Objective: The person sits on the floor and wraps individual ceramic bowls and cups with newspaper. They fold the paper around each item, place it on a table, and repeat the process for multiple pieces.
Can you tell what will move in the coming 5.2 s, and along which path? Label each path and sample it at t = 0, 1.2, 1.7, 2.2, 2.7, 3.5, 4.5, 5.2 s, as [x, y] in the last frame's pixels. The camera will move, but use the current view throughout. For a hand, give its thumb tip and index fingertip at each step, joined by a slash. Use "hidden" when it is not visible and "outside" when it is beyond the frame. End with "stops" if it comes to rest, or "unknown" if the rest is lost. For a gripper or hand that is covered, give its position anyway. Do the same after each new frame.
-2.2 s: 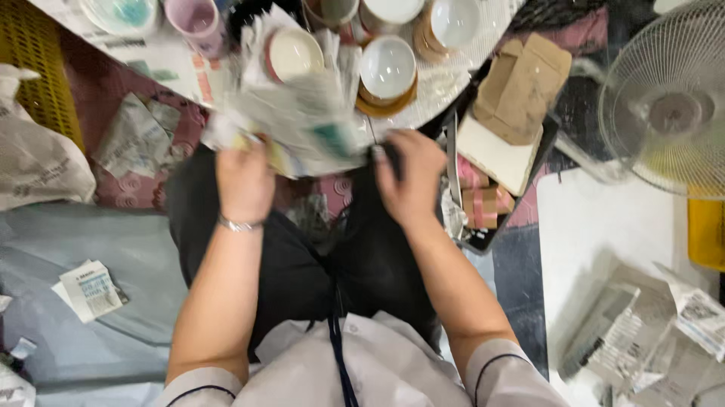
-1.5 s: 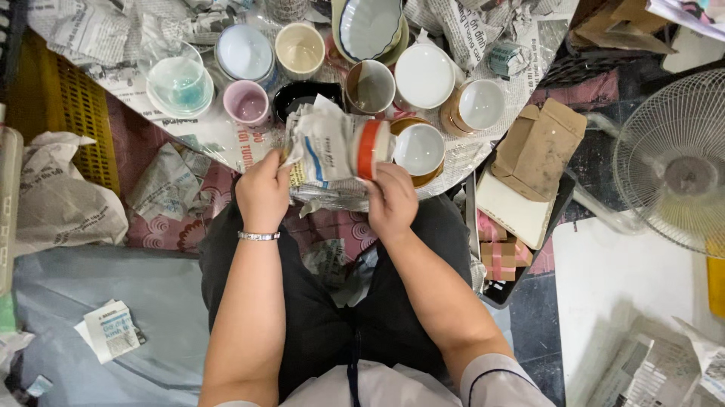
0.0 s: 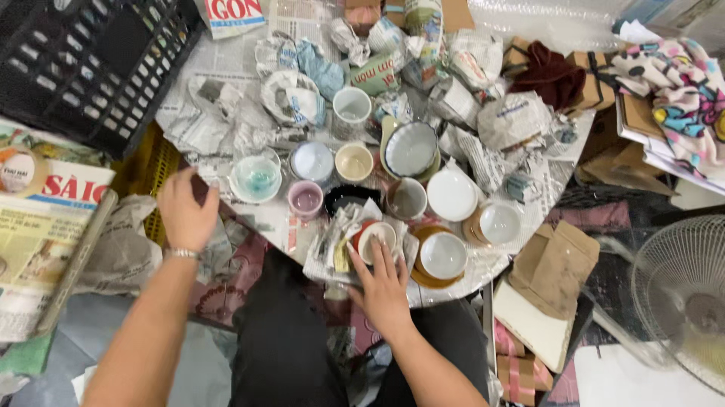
crumpled newspaper piece with photo: [213, 113] [207, 108] [191, 215] [208, 254] stops
newspaper sheet with photo and blue strip: [263, 140] [263, 140] [263, 140] [266, 141] [236, 133] [369, 281] stops
left hand: [220, 185]/[197, 167] [194, 145]/[185, 134] [185, 233]/[175, 222] [253, 149]/[246, 123] [221, 141]/[208, 124] [357, 283]/[350, 252] [364, 274]/[364, 254] [366, 275]/[367, 255]
right hand: [349, 290]/[353, 248] [347, 299]/[350, 253] [348, 296]/[349, 252] [348, 299]/[348, 253] [350, 295]/[350, 251] [383, 309]/[395, 282] [427, 284]/[427, 281] [405, 291]/[404, 279]

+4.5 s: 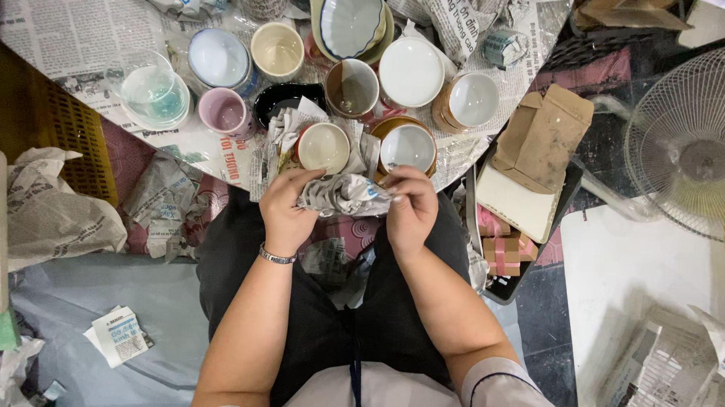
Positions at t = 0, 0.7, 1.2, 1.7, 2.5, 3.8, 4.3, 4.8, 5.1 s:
newspaper sheet with photo and blue strip: [344, 194] [340, 194] [351, 194] [365, 202] [350, 189] [394, 211] [460, 246] [364, 245] [346, 248]
clear stemmed glass: hidden hidden hidden hidden hidden [309, 228] [211, 195] outside [106, 7]
left hand: [323, 194]/[318, 171] [326, 195]/[322, 172] [328, 209]/[331, 181] [355, 227]/[350, 201] [318, 197]/[311, 175] [304, 209]/[316, 179] [221, 183]/[207, 165] outside [111, 8]/outside
right hand: [394, 196]/[395, 192] [368, 207]/[367, 193] [392, 191]/[390, 188] [412, 172]/[411, 174] [398, 183]/[403, 168] [500, 212]/[482, 200] [539, 201]/[509, 172] [464, 204]/[441, 190] [452, 207]/[432, 193]

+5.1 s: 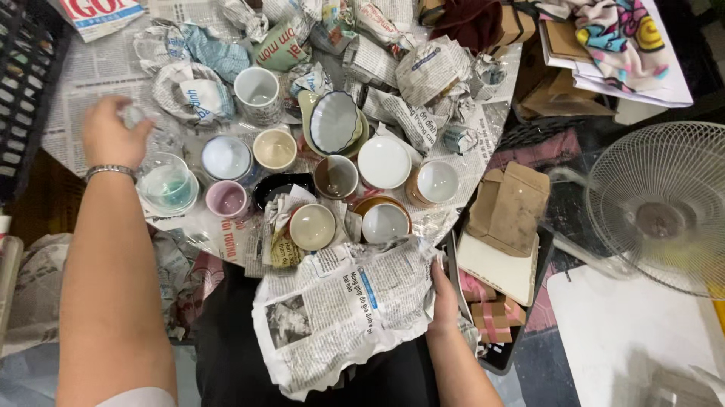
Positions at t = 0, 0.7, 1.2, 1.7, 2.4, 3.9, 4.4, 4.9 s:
newspaper sheet with photo and blue strip: [343, 311] [341, 300] [410, 366] [420, 381] [417, 381] [412, 350] [412, 358] [413, 350]
clear stemmed glass: [145, 122] [186, 135] hidden hidden hidden hidden hidden hidden
left hand: [149, 122]/[127, 101] [200, 141]/[186, 115] [373, 378]/[365, 322] [382, 368]/[388, 346] [352, 386]/[385, 376] [377, 360]/[360, 318] [431, 402]/[441, 396] [433, 371]/[439, 345]
right hand: [435, 263]/[417, 252] [425, 256]/[408, 244] [428, 304]/[436, 270] outside/[431, 394] [449, 399]/[441, 385] [442, 356]/[480, 312] [444, 357]/[484, 307] [452, 359]/[479, 303]

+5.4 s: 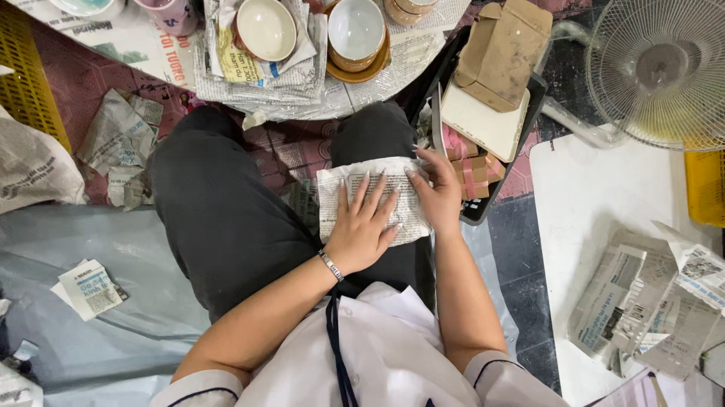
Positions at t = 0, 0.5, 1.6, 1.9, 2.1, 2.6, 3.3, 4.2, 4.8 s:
newspaper sheet with photo and blue strip: [374, 200] [374, 202] [384, 212] [380, 209] [381, 205] [381, 199] [380, 210] [374, 200] [375, 192]
torn newspaper scrap: hidden hidden [435, 195] [429, 180] stops
left hand: [397, 230]/[395, 192] [392, 248]/[384, 179] [354, 249]/[388, 230] [351, 247]/[386, 229] [356, 247]/[386, 226] [361, 255]/[388, 222] [354, 233]/[389, 225] [353, 224]/[360, 225] [355, 194]/[333, 198]
right hand: [409, 177]/[420, 152] [402, 184]/[418, 154] [430, 223]/[422, 212] [432, 244]/[423, 230] [391, 287]/[394, 265] [362, 259]/[377, 246] [451, 212]/[417, 210] [412, 224]/[411, 218] [400, 188]/[421, 180]

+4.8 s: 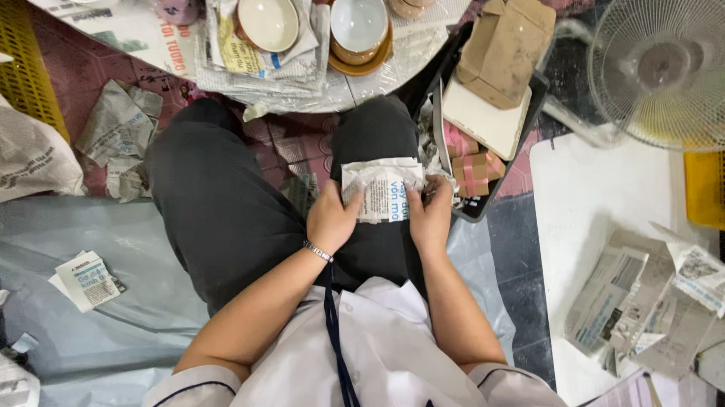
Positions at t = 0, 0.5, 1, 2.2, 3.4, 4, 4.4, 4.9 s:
red cup with cream inside: [267, 23] [267, 23] hidden [270, 20] [268, 38] stops
bunch of small newspaper scraps: [242, 47] [242, 47] outside [246, 42] stops
newspaper sheet with photo and blue strip: [382, 190] [269, 118] [261, 30] [255, 82] stops
newspaper sheet with blue headline: hidden hidden outside outside outside outside outside [260, 35]
left hand: [362, 191]/[340, 194] [227, 115]/[223, 94] [213, 26]/[212, 13] [240, 44]/[232, 40] [361, 184]/[358, 167] [358, 191]/[346, 183] [360, 191]/[341, 183] [311, 123]/[330, 121]
right hand: [408, 186]/[429, 179] [364, 106]/[369, 94] [287, 71]/[277, 58] [286, 81]/[277, 46] outside outside outside [311, 106]/[280, 73]

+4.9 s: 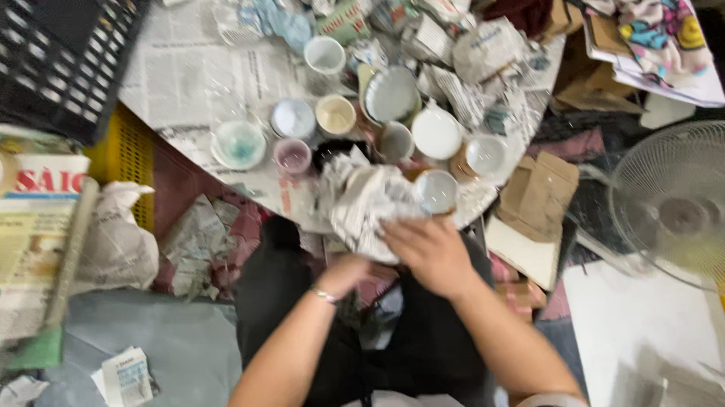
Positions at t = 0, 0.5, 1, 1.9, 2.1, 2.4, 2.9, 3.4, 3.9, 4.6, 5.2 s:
newspaper sheet with blue headline: [376, 209] [368, 291] [381, 288] [381, 323] [372, 332] [369, 331] [379, 329] [377, 318] [387, 339] [414, 300] [395, 308]
cream ceramic bowl with handle: hidden hidden hidden hidden hidden hidden hidden [409, 307] [509, 241] [251, 34] [272, 48]
left hand: [381, 252]/[393, 247] [347, 296]/[342, 270] [362, 289]/[342, 258] [337, 291]/[343, 270] [326, 285]/[350, 275] [326, 285]/[343, 269] [340, 303]/[343, 271] [323, 288]/[337, 285] [372, 277]/[380, 262] [417, 267]/[410, 284] [418, 272]/[413, 279]
right hand: [402, 254]/[382, 231] [394, 325]/[387, 302] [386, 317]/[392, 307] [383, 392]/[392, 388] outside [391, 352]/[388, 348] [380, 310]/[375, 289] [414, 301]/[406, 297] [525, 259]/[515, 253] [277, 11]/[274, 1] [291, 34]/[282, 13]

